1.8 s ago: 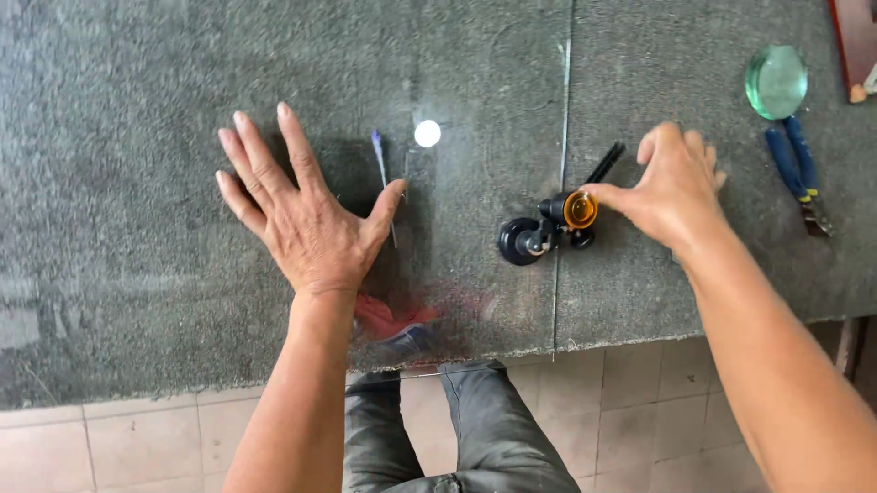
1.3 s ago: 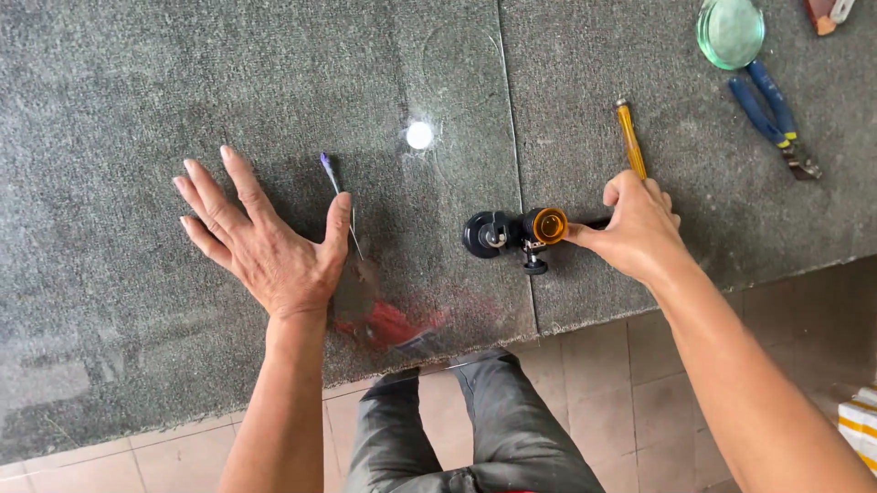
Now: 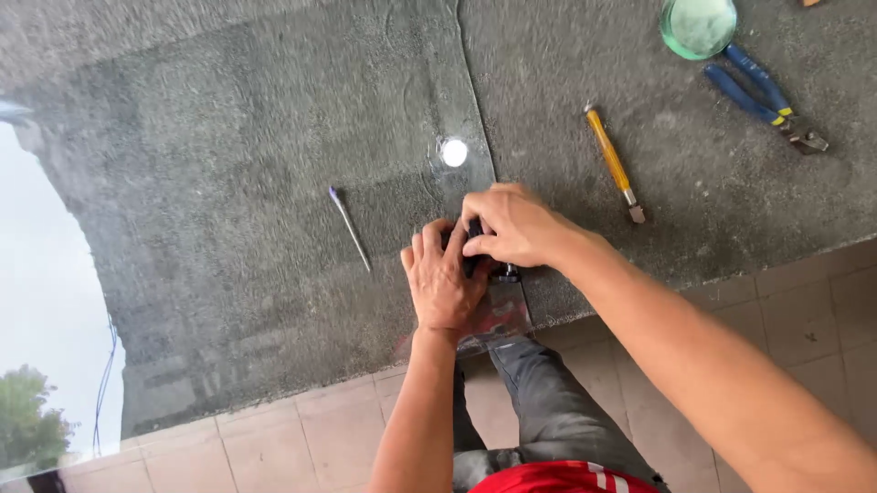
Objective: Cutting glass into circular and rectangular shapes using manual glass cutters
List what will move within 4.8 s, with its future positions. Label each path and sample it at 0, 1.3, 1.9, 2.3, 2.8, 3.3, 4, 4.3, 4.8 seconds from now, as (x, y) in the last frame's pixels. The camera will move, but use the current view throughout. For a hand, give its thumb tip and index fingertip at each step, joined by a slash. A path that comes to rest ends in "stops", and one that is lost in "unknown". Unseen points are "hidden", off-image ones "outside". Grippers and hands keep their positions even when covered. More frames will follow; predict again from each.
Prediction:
black circle glass cutter with orange cap: (480, 253) (258, 267) (270, 259) (263, 252) (505, 331) (518, 311) (518, 316) (517, 324) (516, 312)
yellow-handled glass cutter: (612, 162) (515, 254) (527, 250) (604, 179) stops
left hand: (489, 266)/(467, 218) (289, 266)/(267, 275) (297, 264)/(277, 272) (288, 257)/(273, 264) (493, 364)/(485, 346) (499, 346)/(499, 292) (511, 338)/(487, 285) (500, 329)/(485, 291) (491, 307)/(479, 290)
right hand: (466, 250)/(472, 233) (533, 270)/(536, 260) (540, 264)/(547, 253) (609, 199)/(627, 187) (547, 269)/(534, 276) (574, 270)/(564, 279) (585, 301)/(588, 297) (581, 331)/(583, 326) (581, 313)/(587, 305)

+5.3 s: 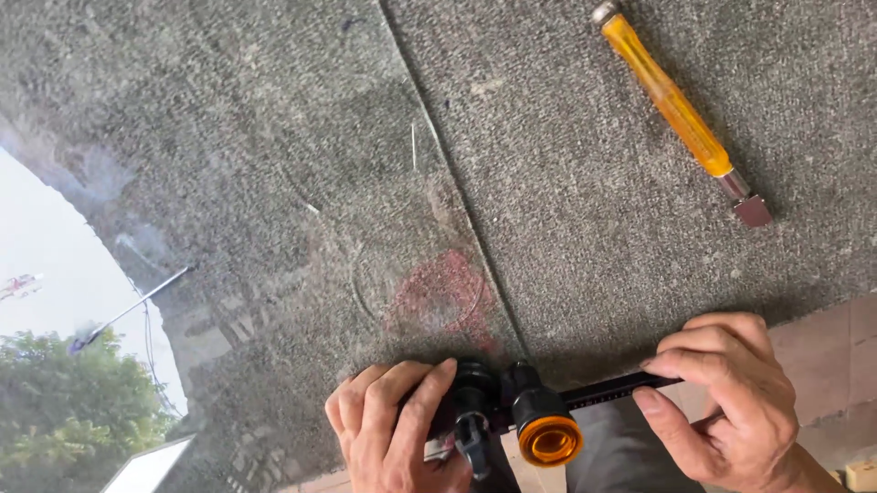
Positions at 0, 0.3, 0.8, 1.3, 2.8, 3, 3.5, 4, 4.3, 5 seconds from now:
black circle glass cutter with orange cap: (518, 408) (533, 372) (530, 321) (539, 363) (488, 347) (486, 325) (490, 343) (535, 343) stops
thin swab with purple tip: (130, 310) (130, 310) (130, 310) (130, 310) (130, 310) (130, 310) (130, 310) (148, 331) (106, 406) (554, 436)
left hand: (460, 411)/(449, 363) (468, 414)/(453, 366) (472, 445)/(436, 386) (472, 433)/(446, 375) (485, 432)/(453, 369) (488, 434)/(454, 371) (460, 484)/(393, 433) (71, 462)/outside (94, 446)/outside (93, 458)/outside
right hand: (642, 386)/(656, 367) (638, 310)/(654, 272) (425, 268)/(388, 224) (672, 324)/(677, 324) outside (456, 443)/(492, 445) (426, 420)/(453, 392) (158, 308)/(167, 323) (185, 438)/(165, 440) (566, 472)/(559, 463)

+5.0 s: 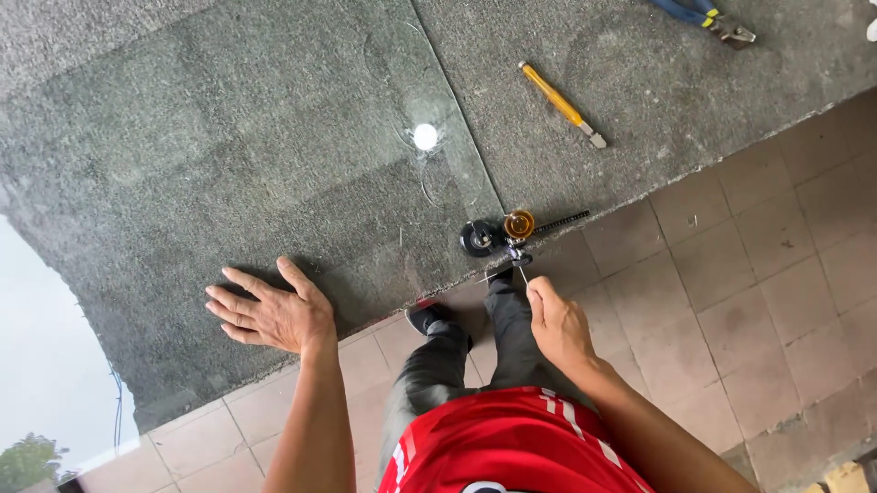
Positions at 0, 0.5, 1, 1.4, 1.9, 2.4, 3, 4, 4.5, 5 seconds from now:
black circle glass cutter with orange cap: (507, 234) (507, 234) (507, 234) (507, 234) (507, 234) (507, 234) (507, 234) (504, 257) (513, 252) (478, 262)
thin swab with purple tip: (523, 277) (517, 273) (516, 265) (479, 275) (499, 183) (530, 201) (411, 63) (420, 70) stops
right hand: (533, 295)/(529, 297) (527, 299)/(521, 298) (524, 286)/(520, 291) (494, 299)/(491, 304) (531, 171)/(529, 180) (547, 190)/(559, 190) (435, 72)/(439, 76) (568, 197)/(571, 201) (562, 209)/(572, 205) (451, 304)/(460, 328)

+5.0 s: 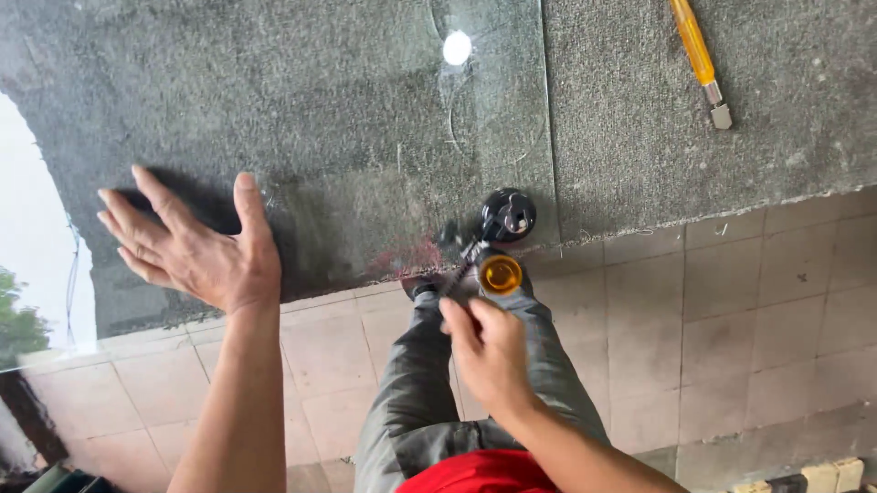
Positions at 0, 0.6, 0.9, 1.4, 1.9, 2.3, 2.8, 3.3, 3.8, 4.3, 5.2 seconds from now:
black circle glass cutter with orange cap: (493, 246) (450, 272) (443, 268) (530, 186) (550, 214) (558, 224) (537, 245) (542, 228) (404, 135) (202, 0) outside
yellow-handled glass cutter: (699, 55) (699, 55) (699, 55) (699, 55) (699, 55) (699, 55) (699, 55) (699, 55) hidden hidden (550, 245)
left hand: (247, 176)/(133, 170) (240, 174)/(119, 171) (237, 174)/(115, 172) (244, 171)/(123, 168) (247, 169)/(126, 164) (372, 215)/(292, 152) (531, 244)/(504, 214) (531, 232)/(508, 184) (414, 166)/(410, 172) (245, 36)/(219, 37) (174, 123)/(88, 123)
right hand: (446, 305)/(450, 336) (438, 279)/(418, 217) (444, 267)/(398, 212) (532, 145)/(603, 62) (574, 218)/(650, 202) (631, 183)/(665, 161) (512, 240)/(516, 209) (516, 230)/(510, 191) unknown

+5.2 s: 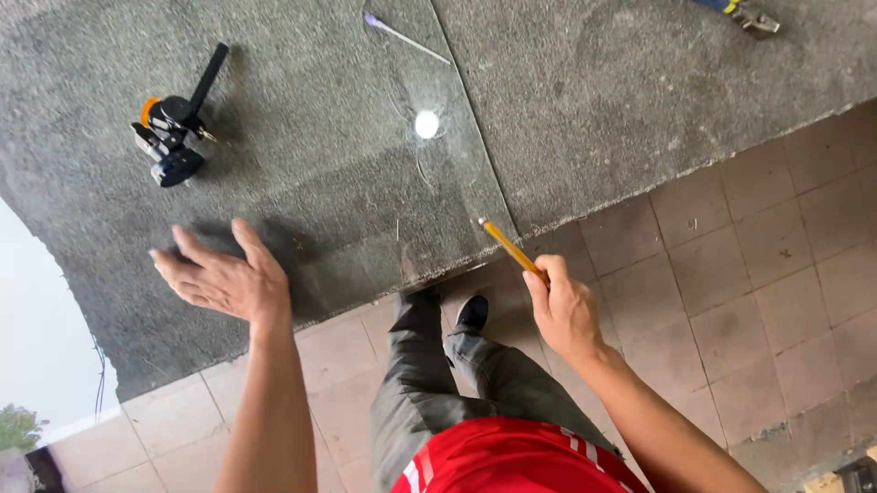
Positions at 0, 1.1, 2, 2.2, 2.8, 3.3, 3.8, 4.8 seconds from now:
black circle glass cutter with orange cap: (175, 129) (175, 129) (175, 129) (175, 129) (175, 129) (147, 156) (128, 127) (133, 129)
yellow-handled glass cutter: (518, 255) (549, 243) (582, 123) (562, 104) outside outside outside outside
thin swab with purple tip: (407, 38) (407, 38) (367, 49) (326, 85) (306, 131) stops
left hand: (230, 216)/(172, 227) (247, 218)/(185, 224) (347, 67)/(357, 62) (313, 104)/(314, 111) (153, 177)/(119, 188) (174, 158)/(133, 174) (153, 137)/(118, 158) (106, 163)/(58, 189)
right hand: (532, 276)/(539, 275) (553, 269)/(558, 265) (562, 138)/(571, 167) (533, 105)/(529, 132) outside outside outside outside

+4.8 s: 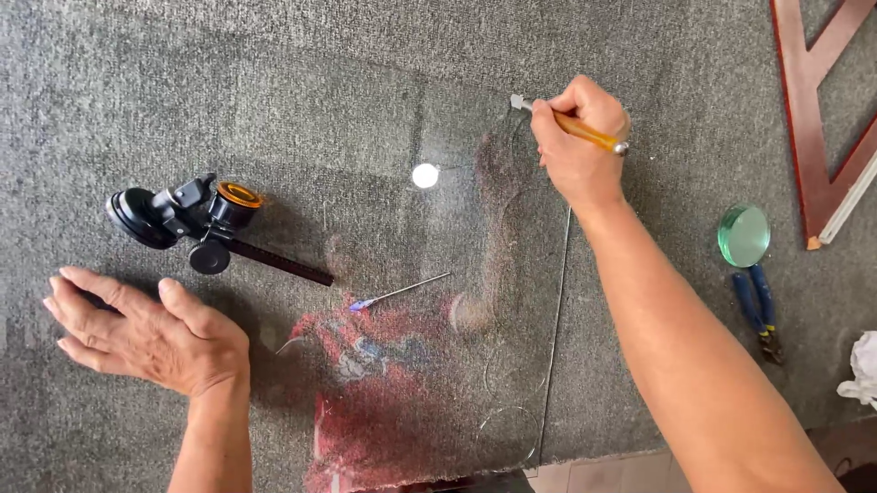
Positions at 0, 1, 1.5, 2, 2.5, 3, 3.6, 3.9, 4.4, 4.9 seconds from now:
yellow-handled glass cutter: (569, 125) (563, 150) (560, 182) (556, 216) (550, 255) (545, 295) (540, 335) (536, 358) (531, 402) (528, 440)
left hand: (162, 280)/(62, 270) (166, 281)/(60, 274) (172, 281)/(62, 275) (178, 281)/(60, 275) (180, 285)/(61, 276) (182, 282)/(60, 277) (183, 284)/(61, 277) (186, 284)/(63, 278) (179, 282)/(63, 279) (179, 280)/(65, 280)
right hand: (538, 99)/(554, 125) (536, 126)/(553, 149) (534, 158)/(550, 185) (531, 191)/(544, 215) (526, 227)/(541, 254) (521, 264)/(537, 293) (516, 304)/(531, 334) (512, 326)/(525, 354) (508, 367)/(515, 395) (506, 403)/(516, 430)

